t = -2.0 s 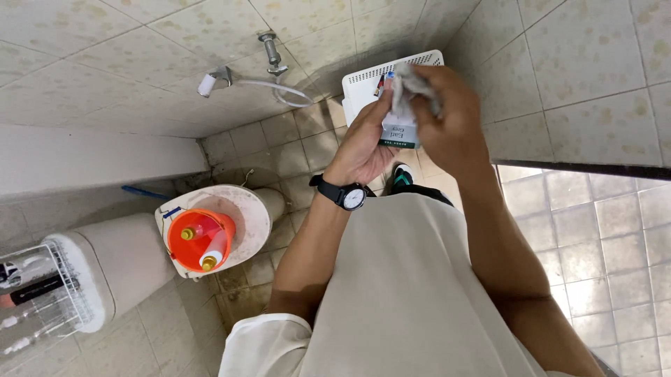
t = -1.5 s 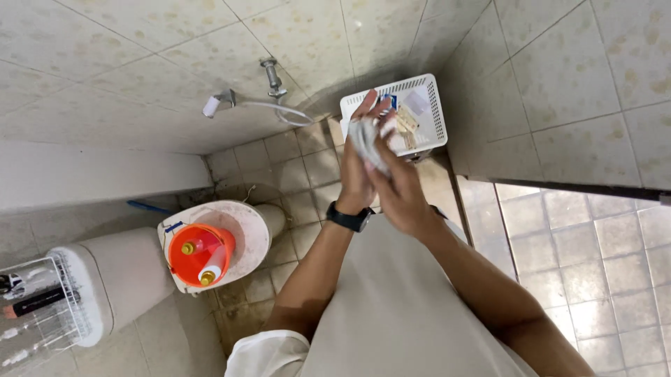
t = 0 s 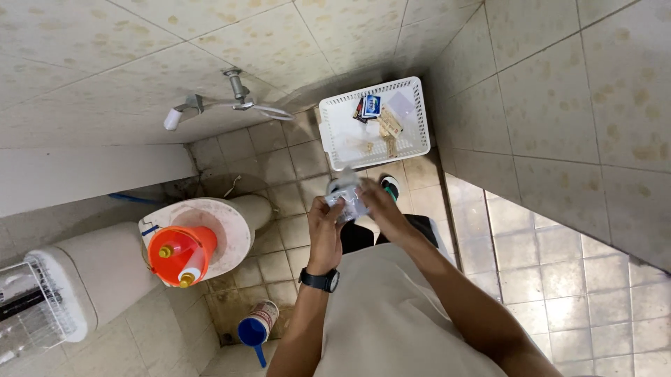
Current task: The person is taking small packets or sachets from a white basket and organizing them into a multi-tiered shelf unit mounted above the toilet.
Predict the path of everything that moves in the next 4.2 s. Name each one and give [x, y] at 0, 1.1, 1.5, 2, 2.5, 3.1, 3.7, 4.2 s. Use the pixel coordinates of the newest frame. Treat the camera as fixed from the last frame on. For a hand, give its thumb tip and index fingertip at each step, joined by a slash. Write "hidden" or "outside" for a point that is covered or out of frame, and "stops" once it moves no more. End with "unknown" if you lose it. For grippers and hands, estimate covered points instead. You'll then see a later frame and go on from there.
crumpled grey-white wipe: [349, 184] [376, 152] [363, 111] stops
grey sachet with dark green edge: [346, 204] [336, 203] [267, 248] [157, 373] outside outside outside outside
left hand: [341, 201]/[335, 203] [332, 203]/[325, 206] [270, 254]/[264, 254] outside outside outside outside outside
right hand: [358, 193]/[349, 190] [363, 150]/[370, 143] [296, 196]/[298, 211] [162, 366]/[169, 364] outside outside outside outside

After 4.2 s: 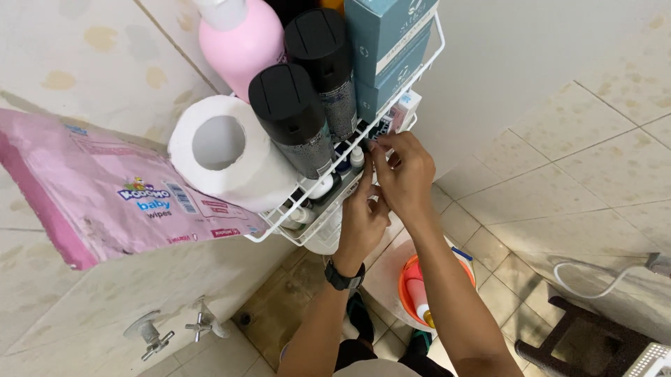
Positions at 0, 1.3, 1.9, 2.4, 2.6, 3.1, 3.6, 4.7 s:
left hand: [379, 200]/[369, 155] outside outside outside outside outside outside/[638, 366] outside
right hand: [373, 145]/[376, 142] outside outside outside outside outside outside outside

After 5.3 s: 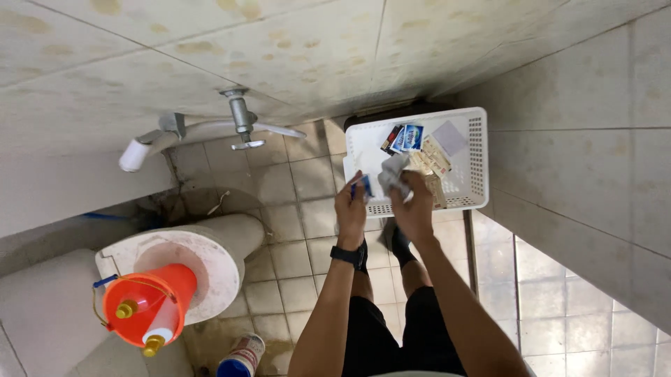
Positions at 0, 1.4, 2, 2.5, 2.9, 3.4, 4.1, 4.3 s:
crumpled grey-white wipe: [394, 175] outside outside outside outside outside [414, 211] [396, 201]
blue sachet with white border: [362, 186] outside [442, 369] outside outside outside [391, 336] [375, 355]
left hand: [359, 182]/[361, 171] outside outside outside outside outside [386, 333]/[398, 317] [363, 354]/[376, 338]
right hand: [393, 188]/[398, 175] outside outside outside outside outside [410, 217]/[416, 201] [389, 226]/[393, 203]

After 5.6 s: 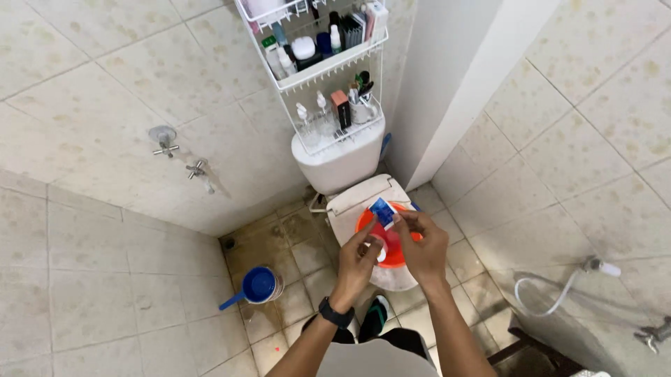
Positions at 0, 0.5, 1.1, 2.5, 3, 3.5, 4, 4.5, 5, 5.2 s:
blue sachet with white border: [384, 213] [359, 81] [351, 21] hidden hidden hidden hidden hidden hidden hidden
left hand: [380, 242]/[376, 218] [364, 126]/[360, 101] [357, 76]/[353, 48] [361, 209]/[366, 205] outside outside outside outside outside outside
right hand: [395, 217]/[396, 216] [369, 88]/[372, 87] [358, 23]/[360, 23] [398, 272]/[397, 266] outside outside outside outside outside outside

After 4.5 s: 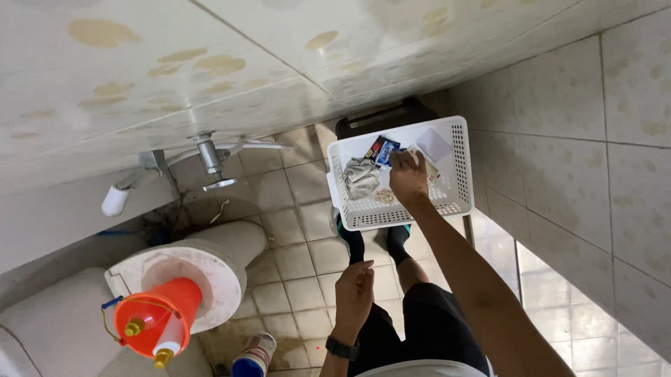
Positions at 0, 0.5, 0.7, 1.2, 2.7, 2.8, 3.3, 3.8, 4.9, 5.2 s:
crumpled grey-white wipe: [361, 177] [361, 177] [361, 177] [368, 204] [442, 329] [448, 310] [384, 322] [437, 285] [396, 196] [410, 149]
blue sachet with white border: [388, 153] [354, 235] [333, 248] [319, 257] outside outside outside outside outside outside
left hand: [371, 271]/[374, 264] [357, 230]/[358, 228] [340, 241]/[337, 243] [328, 249]/[327, 237] outside/[425, 370] outside outside outside [343, 355]/[349, 335] outside
right hand: [394, 170]/[392, 151] [367, 228]/[363, 219] [366, 198]/[368, 184] [385, 210]/[383, 215] outside outside outside outside [420, 246]/[414, 226] [361, 293]/[356, 276]

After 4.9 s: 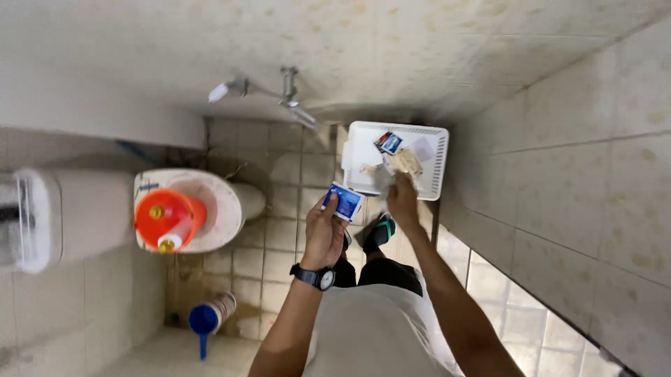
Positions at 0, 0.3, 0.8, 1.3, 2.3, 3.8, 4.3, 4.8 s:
crumpled grey-white wipe: [385, 176] [409, 147] stops
blue sachet with white border: [344, 201] [295, 221] [141, 326] [42, 345] outside hidden hidden hidden
left hand: [335, 194]/[340, 190] [286, 216]/[287, 216] [130, 339]/[134, 335] [30, 364]/[40, 354] outside outside [158, 277]/[164, 269] [274, 281]/[281, 272]
right hand: [393, 185]/[393, 171] [353, 176]/[352, 169] [158, 313]/[160, 305] [62, 338]/[69, 338] outside outside/[6, 240] [271, 294]/[275, 291] [364, 306]/[363, 303]

